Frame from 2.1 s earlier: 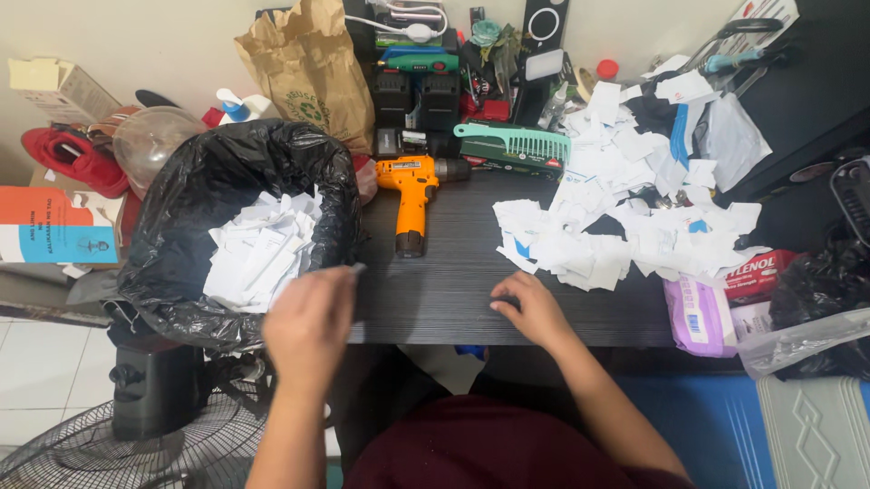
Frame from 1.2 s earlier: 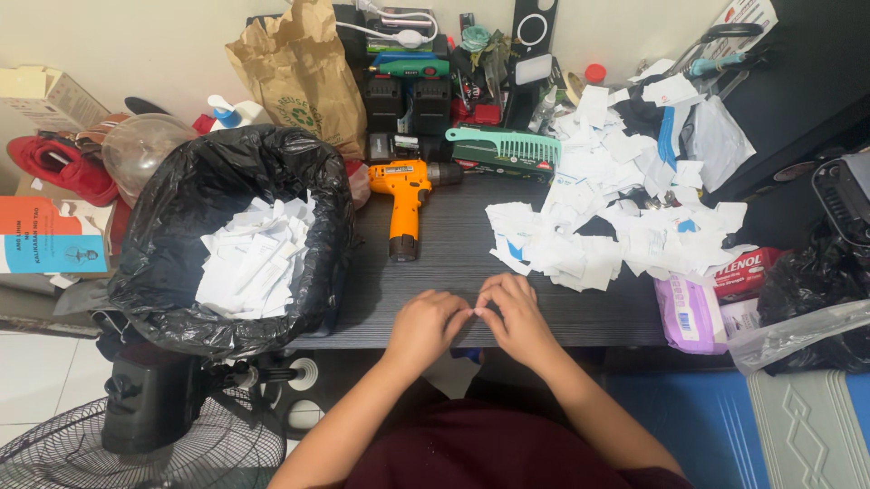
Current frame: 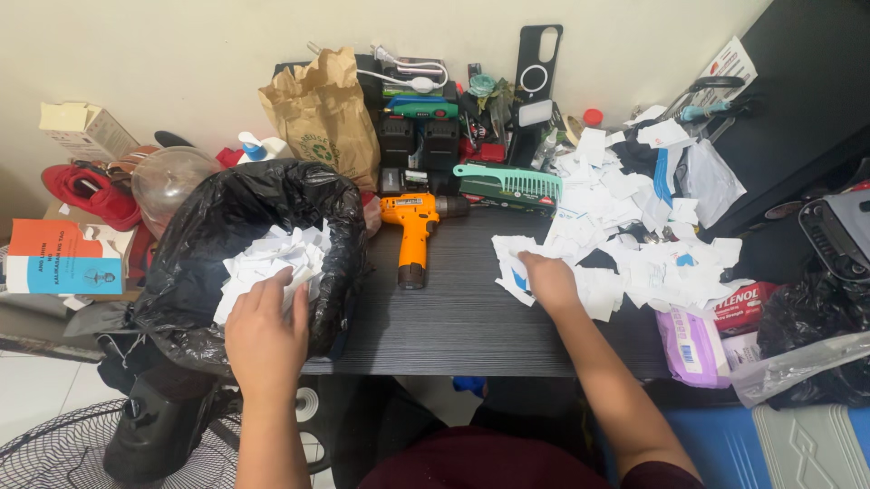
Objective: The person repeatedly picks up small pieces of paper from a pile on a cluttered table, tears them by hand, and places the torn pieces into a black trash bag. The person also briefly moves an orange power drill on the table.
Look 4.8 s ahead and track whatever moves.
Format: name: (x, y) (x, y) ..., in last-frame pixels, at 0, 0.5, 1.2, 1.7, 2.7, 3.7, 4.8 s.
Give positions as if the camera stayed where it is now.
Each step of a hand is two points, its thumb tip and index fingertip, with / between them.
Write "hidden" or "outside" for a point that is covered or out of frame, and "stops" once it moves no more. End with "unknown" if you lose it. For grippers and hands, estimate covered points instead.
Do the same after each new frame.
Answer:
small white paper scrap: (521, 255) (480, 287) (425, 298) (288, 288) hidden hidden hidden
small white paper scrap: hidden (514, 252) (514, 252) (511, 256) (467, 323) (293, 286) hidden
small white paper scrap: hidden hidden hidden hidden hidden (560, 295) (480, 340)
left hand: (303, 286)/(289, 272) (403, 322)/(396, 299) (398, 320)/(399, 310) (300, 291)/(283, 280) (461, 331)/(458, 311) (298, 293)/(281, 282) (465, 344)/(464, 337)
right hand: (534, 269)/(523, 254) (498, 285)/(486, 278) (505, 264)/(507, 249) (516, 259)/(517, 245) (484, 320)/(473, 312) (545, 298)/(564, 286) (482, 346)/(487, 333)

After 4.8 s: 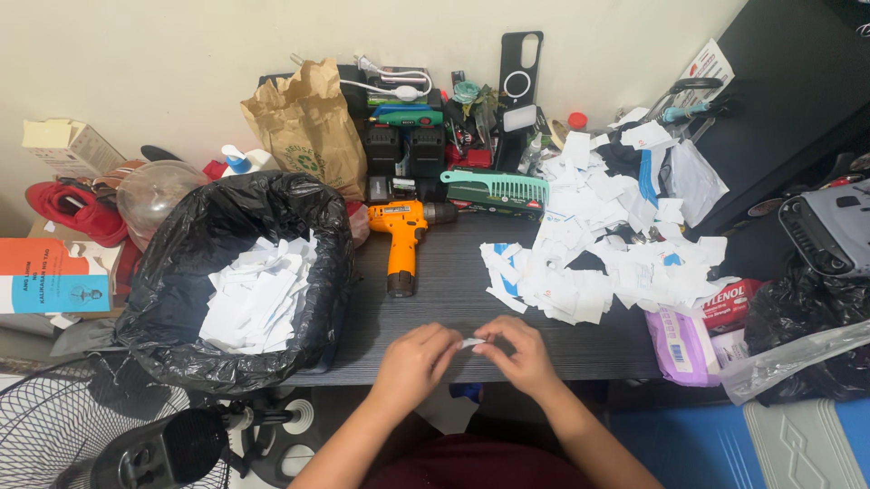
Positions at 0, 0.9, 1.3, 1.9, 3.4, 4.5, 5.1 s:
small white paper scrap: (472, 342) (271, 301) hidden hidden hidden hidden hidden
small white paper scrap: hidden (556, 296) (541, 284) (472, 326) (279, 301) hidden hidden
larger torn white paper piece: hidden hidden hidden hidden (547, 282) (461, 284) (392, 276)
left hand: (456, 347)/(455, 340) (277, 304)/(266, 295) (375, 321)/(366, 299) (450, 341)/(454, 331) (297, 297)/(276, 292) (464, 307)/(457, 294) (400, 296)/(402, 279)
right hand: (474, 348)/(479, 335) (558, 295)/(559, 286) (556, 286)/(551, 281) (481, 330)/(483, 319) (545, 289)/(550, 280) (476, 302)/(475, 290) (521, 266)/(523, 259)

